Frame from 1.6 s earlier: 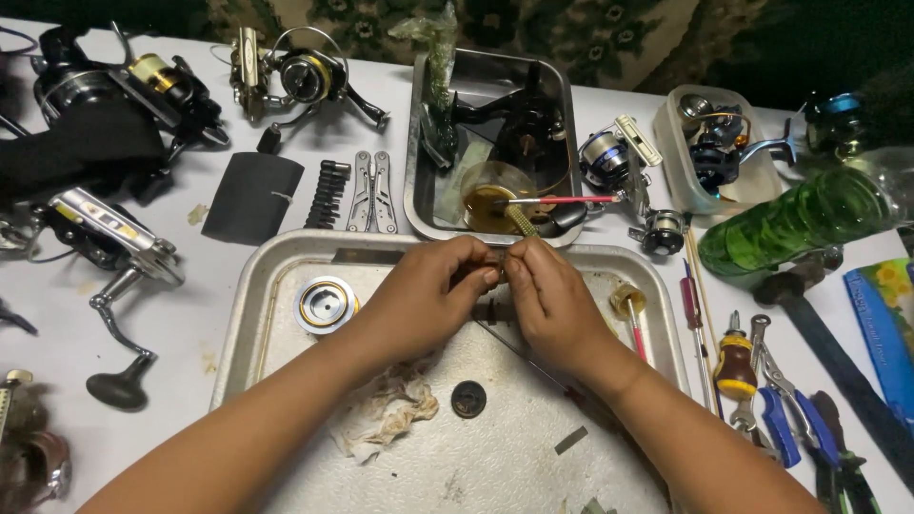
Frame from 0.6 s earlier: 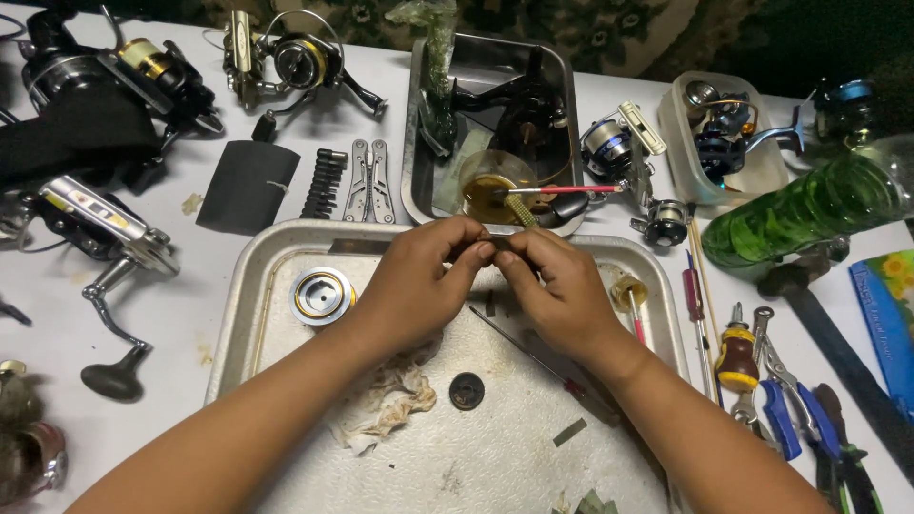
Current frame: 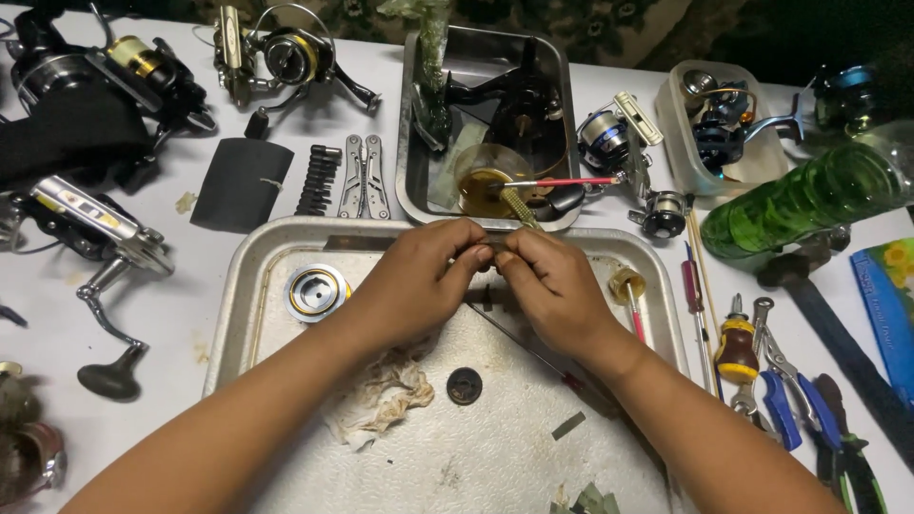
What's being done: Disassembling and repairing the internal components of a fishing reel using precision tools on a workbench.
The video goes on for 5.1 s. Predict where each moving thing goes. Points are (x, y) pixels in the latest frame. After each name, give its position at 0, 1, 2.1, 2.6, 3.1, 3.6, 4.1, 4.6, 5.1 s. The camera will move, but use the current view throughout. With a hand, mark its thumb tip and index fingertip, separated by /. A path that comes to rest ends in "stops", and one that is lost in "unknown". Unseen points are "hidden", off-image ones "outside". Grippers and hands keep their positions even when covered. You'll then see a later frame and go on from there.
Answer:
thin red-handled paintbrush: (557, 183) (557, 183) (557, 183) (557, 183) (557, 183) (545, 183) (539, 185) (528, 173) (544, 189)
left hand: (483, 252)/(490, 256) (489, 258)/(500, 265) (459, 217)/(475, 230) (485, 238)/(480, 234) (485, 249)/(488, 233) (478, 262)/(485, 247) (482, 311)/(495, 303) (472, 296)/(483, 283) (454, 295)/(462, 287)
right hand: (503, 252)/(502, 274) (509, 260)/(508, 282) (514, 250)/(515, 237) (517, 240)/(515, 217) (499, 250)/(497, 225) (560, 199)/(554, 179) (556, 187)/(554, 177) (549, 179)/(548, 168) (546, 173)/(510, 170)

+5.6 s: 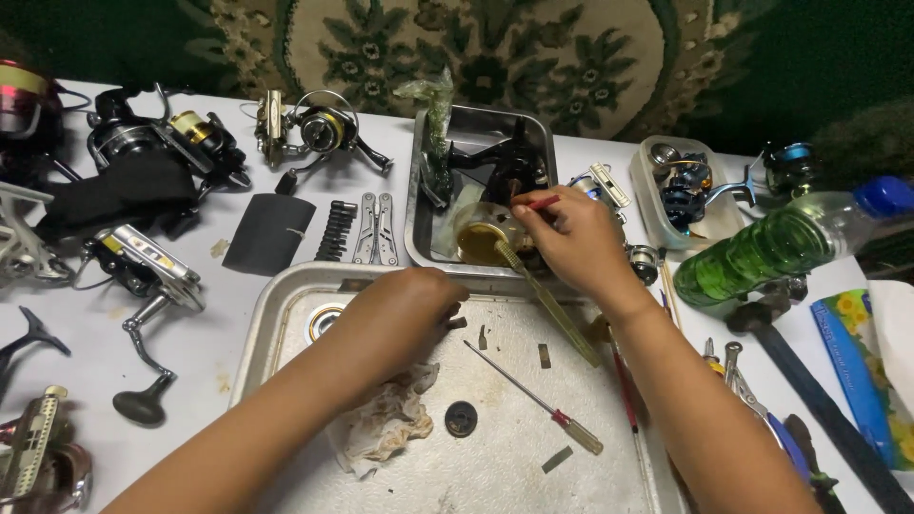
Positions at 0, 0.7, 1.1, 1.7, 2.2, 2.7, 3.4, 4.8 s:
thin red-handled paintbrush: (540, 204) (534, 214) (564, 214) (551, 224) (549, 224) (551, 223) (545, 231) (543, 231)
left hand: (440, 323)/(453, 315) (470, 219)/(475, 199) (470, 211)/(478, 193) (480, 217)/(487, 201) (478, 221)/(486, 201) (481, 222)/(489, 201) (481, 222)/(489, 202) (491, 210)/(496, 193)
right hand: (517, 211)/(515, 203) (515, 219)/(515, 214) (536, 206)/(532, 202) (523, 220)/(522, 217) (521, 221)/(519, 216) (526, 217)/(523, 212) (518, 229)/(514, 222) (518, 226)/(514, 217)

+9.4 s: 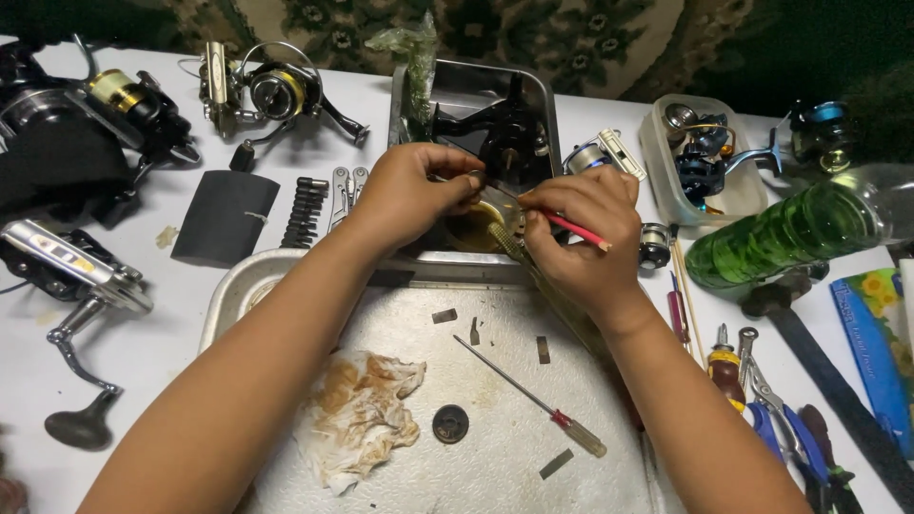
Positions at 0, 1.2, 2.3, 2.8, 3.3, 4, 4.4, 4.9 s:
thin red-handled paintbrush: (557, 220) (558, 227) (562, 221) (554, 222) (541, 229) (545, 224) stops
right hand: (530, 208)/(522, 205) (530, 215)/(524, 215) (533, 211)/(528, 210) (524, 209)/(520, 206) (513, 219)/(507, 211) (519, 214)/(512, 206) stops

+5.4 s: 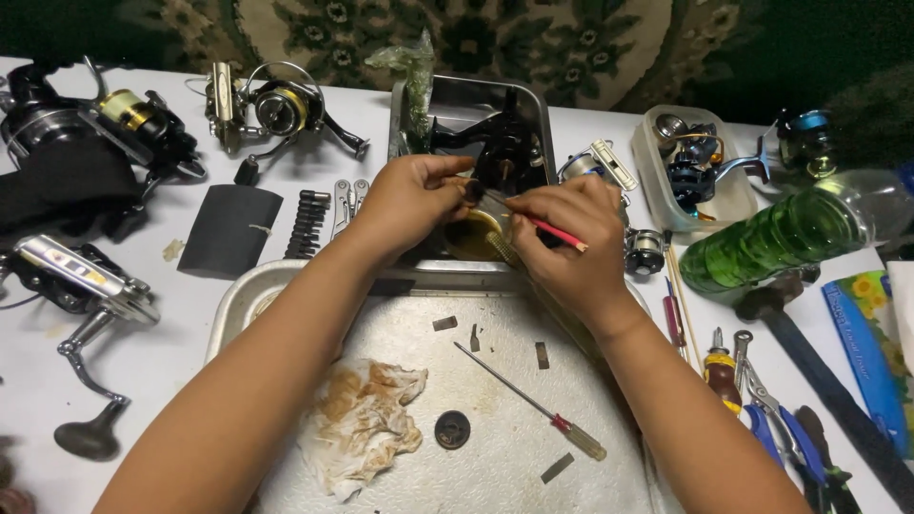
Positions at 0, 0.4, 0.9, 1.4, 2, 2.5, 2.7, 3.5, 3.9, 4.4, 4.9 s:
thin red-handled paintbrush: (540, 224) (532, 226) (543, 222) (539, 232) (551, 228) (585, 192) (567, 216) (546, 220) stops
left hand: (466, 191)/(474, 162) (462, 182)/(473, 164) (468, 177)/(475, 166) (468, 177)/(475, 165) (471, 191)/(475, 158) (470, 192)/(476, 162) (475, 199)/(478, 164) (480, 195)/(483, 180) (477, 194)/(482, 179) (478, 201)/(491, 180) (490, 198)/(502, 185)
right hand: (516, 216)/(511, 208) (506, 219)/(501, 210) (515, 214)/(511, 207) (511, 227)/(508, 225) (520, 220)/(514, 218) (557, 200)/(564, 185) (550, 222)/(557, 203) (562, 218)/(569, 201) (569, 217)/(570, 200) (615, 226)/(615, 216) (513, 324)/(500, 308)

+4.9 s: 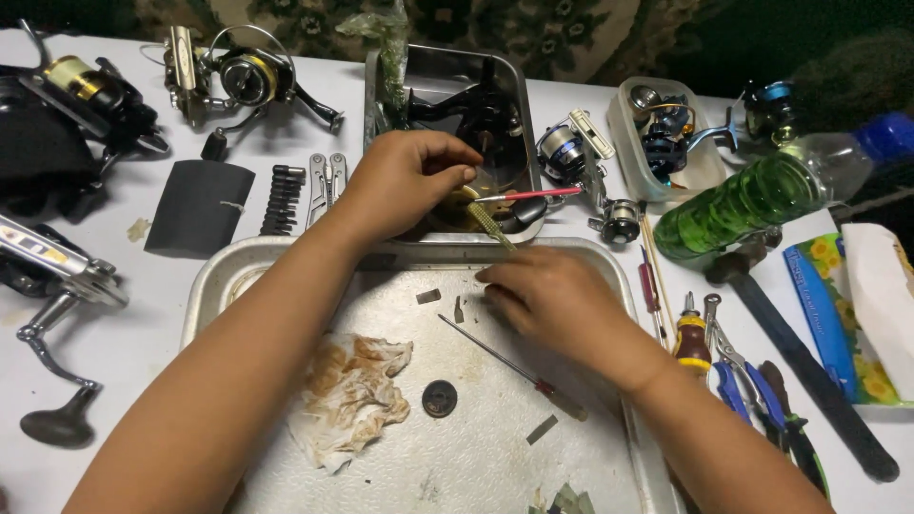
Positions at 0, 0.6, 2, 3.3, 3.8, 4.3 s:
translucent yellow toothbrush: (501, 238) (501, 238) (501, 238) (501, 238) (501, 238) (538, 262)
small dark sandpaper strip: (428, 296) (428, 296) hidden (458, 310) (454, 333) (450, 356)
left hand: (470, 170)/(481, 156) (466, 167)/(477, 150) (463, 163)/(474, 145) (462, 161)/(466, 145) (463, 164)/(467, 142) (461, 152)/(466, 142)
right hand: (496, 294)/(482, 279) (481, 300)/(483, 280) (439, 311)/(431, 295) (467, 293)/(460, 289) (446, 342)/(435, 338) (504, 228)/(505, 232)

